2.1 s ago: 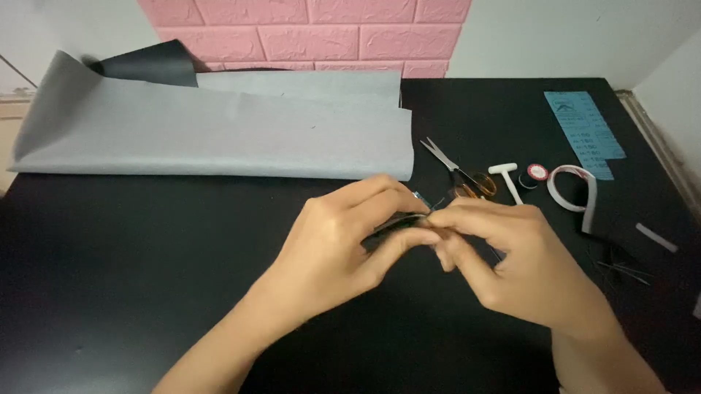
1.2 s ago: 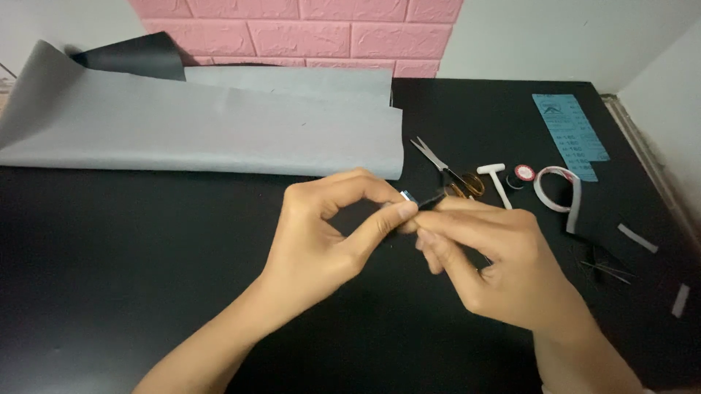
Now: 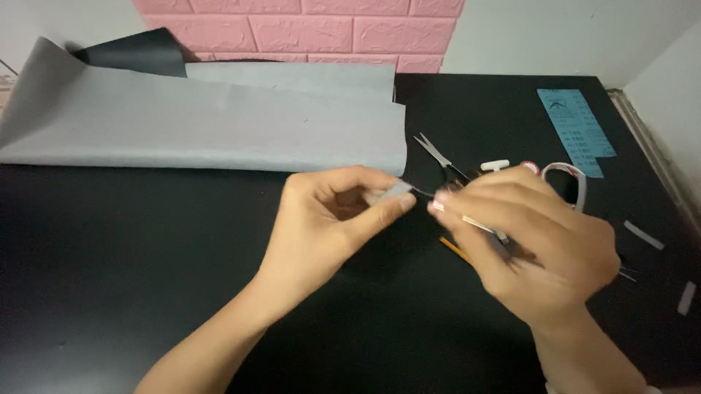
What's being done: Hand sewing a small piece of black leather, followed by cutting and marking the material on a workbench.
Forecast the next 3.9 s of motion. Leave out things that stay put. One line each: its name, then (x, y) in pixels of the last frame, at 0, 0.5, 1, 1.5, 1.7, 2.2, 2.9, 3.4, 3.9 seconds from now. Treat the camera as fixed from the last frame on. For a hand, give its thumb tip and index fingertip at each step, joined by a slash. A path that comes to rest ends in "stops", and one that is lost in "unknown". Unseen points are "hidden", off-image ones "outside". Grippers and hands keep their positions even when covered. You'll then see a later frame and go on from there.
small black leather piece: (412, 200) (383, 192) (366, 175) (400, 212) (398, 221) (400, 239) (406, 198) (425, 178) (431, 188)
sewing needle with black thread: (449, 210) (458, 204) (468, 198) (478, 192) (450, 193) (422, 200) (423, 202) (428, 204) (433, 211)
left hand: (409, 201)/(409, 194) (395, 186)/(380, 203) (370, 165)/(358, 182) (394, 188)/(387, 184) (399, 192)/(403, 194) (402, 198)/(403, 203) (410, 198)/(412, 195) (408, 203)/(413, 196) (410, 222)/(419, 211)
right hand: (438, 194)/(443, 204) (471, 222)/(439, 219) (477, 199)/(444, 213) (476, 195)/(476, 196) (464, 204)/(456, 213) (437, 206)/(425, 208) (431, 202)/(424, 210) (436, 208)/(437, 210) (444, 206)/(440, 217)

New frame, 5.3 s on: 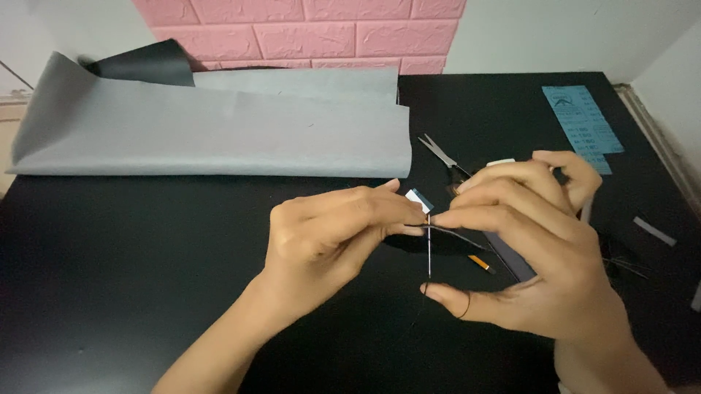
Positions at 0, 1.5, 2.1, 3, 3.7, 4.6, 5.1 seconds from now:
small black leather piece: (425, 234) (422, 233) (429, 238) (431, 258) (432, 274) (434, 243) (433, 257)
sewing needle with black thread: (429, 247) (435, 203) (440, 209) (507, 208) hidden (479, 176) (441, 217)
left hand: (397, 213)/(419, 218) (415, 221)/(426, 212) (432, 229)/(440, 224) (439, 243)/(444, 239) (431, 245)/(436, 224) (419, 215)/(425, 205) (421, 225)/(425, 217)
right hand: (415, 285)/(440, 231) (452, 259)/(443, 227) (445, 209)/(446, 223) (541, 157)/(524, 184) (607, 144)/(596, 141) (493, 169)/(490, 174) (453, 200)/(452, 211)

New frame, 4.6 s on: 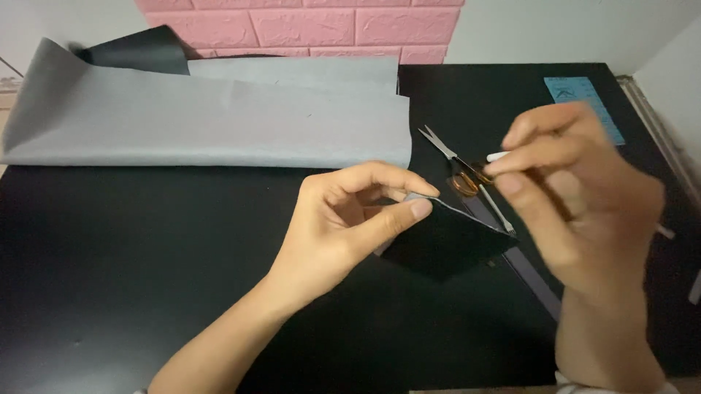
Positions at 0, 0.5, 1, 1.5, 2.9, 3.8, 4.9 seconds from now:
small black leather piece: (438, 236) (437, 250) (438, 250) (436, 256) (436, 249) (438, 257) (432, 268)
sewing needle with black thread: (484, 167) (445, 210) (446, 213) (444, 215) (442, 218) (444, 210) (451, 221)
left hand: (424, 207)/(429, 197) (425, 218)/(429, 209) (427, 223)/(431, 217) (428, 225)/(431, 219) (432, 223)/(432, 218) (429, 222)/(429, 217) (431, 235)/(432, 229)
right hand: (499, 160)/(496, 165) (457, 193)/(457, 203) (458, 186)/(454, 206) (473, 165)/(453, 202) (469, 181)/(448, 208) (455, 205)/(451, 203) (460, 212)/(462, 210)

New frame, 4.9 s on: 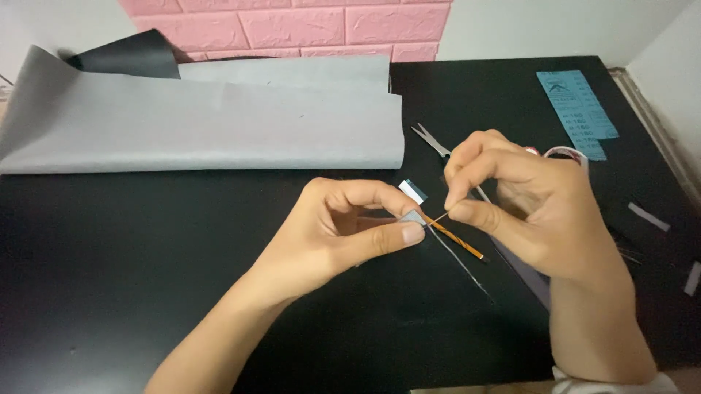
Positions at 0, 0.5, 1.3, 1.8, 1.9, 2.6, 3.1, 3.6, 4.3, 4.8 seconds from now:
small black leather piece: (418, 267) (399, 215) (400, 195) (396, 187) (382, 200) (349, 174) (401, 207) (391, 225) (398, 217) (410, 178)
sewing needle with black thread: (438, 219) (410, 201) (436, 202) (453, 203) hidden hidden hidden (417, 191) stops
left hand: (417, 234)/(418, 228) (404, 194)/(403, 197) (399, 198)/(401, 195) (401, 188)/(400, 186) (410, 195)/(406, 195) (349, 155)/(344, 176) (388, 177)/(387, 180) (396, 193)/(401, 185) (402, 195)/(408, 188) (394, 186)/(399, 185)
right hand: (446, 210)/(449, 208) (514, 133)/(500, 132) (416, 260)/(426, 281) (451, 188)/(459, 202) (457, 201)/(454, 198) (478, 207)/(466, 207) (480, 191)/(476, 194) (429, 199)/(428, 194) (432, 196)/(422, 195) (430, 195)/(431, 199)

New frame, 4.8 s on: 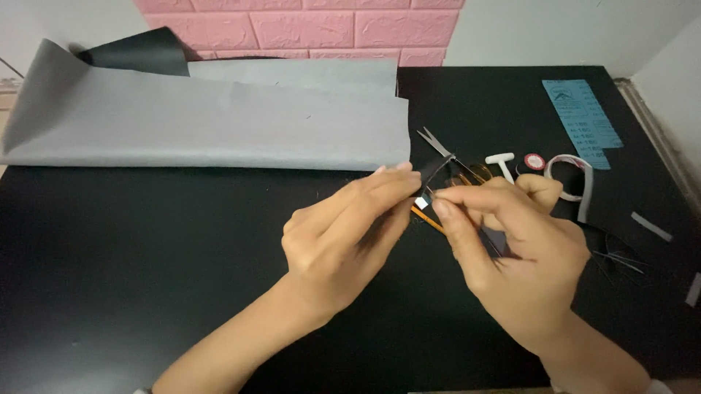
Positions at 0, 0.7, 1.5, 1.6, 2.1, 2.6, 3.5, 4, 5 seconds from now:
small black leather piece: (425, 180) (434, 184) (408, 208) (404, 216) (414, 226) (412, 231) (428, 250) (429, 271) (430, 252)
sewing needle with black thread: (430, 192) (438, 202) (422, 199) (415, 206) (422, 222) (431, 207) (458, 230) (592, 150) hidden
left hand: (408, 186)/(413, 186) (423, 202)/(422, 201) (406, 189)/(410, 182) (403, 193)/(406, 187) (410, 201)/(416, 200) (410, 207)/(421, 213) (403, 225)/(431, 247) (438, 248)/(444, 259) (438, 240)/(446, 229)
right hand: (441, 197)/(443, 201) (449, 202)/(452, 208) (441, 233)/(455, 170) (435, 251)/(439, 187) (410, 250)/(434, 203) (421, 232)/(442, 211) (476, 214)/(464, 228) (634, 136)/(610, 153) (554, 176)/(535, 175)

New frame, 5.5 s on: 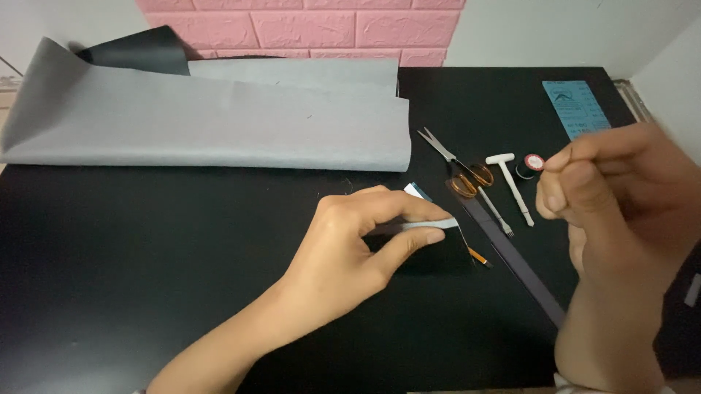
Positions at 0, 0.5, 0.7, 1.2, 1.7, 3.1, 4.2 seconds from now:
small black leather piece: (433, 250) (430, 251) (423, 252) (423, 257) (424, 259) (422, 279) (426, 276)
sewing needle with black thread: hidden hidden hidden (449, 220) (446, 221) (449, 241) (453, 219)
left hand: (438, 235)/(450, 219) (435, 234)/(441, 220) (430, 224)/(435, 223) (432, 227)/(432, 221) (430, 230)/(431, 224) (439, 244)/(446, 240) (430, 243)/(436, 230)
right hand: (569, 162)/(559, 161) (563, 153)/(554, 164) (531, 166)/(524, 149) (465, 194)/(459, 208) (463, 193)/(456, 208) (461, 198)/(448, 227) (462, 199)/(454, 203)

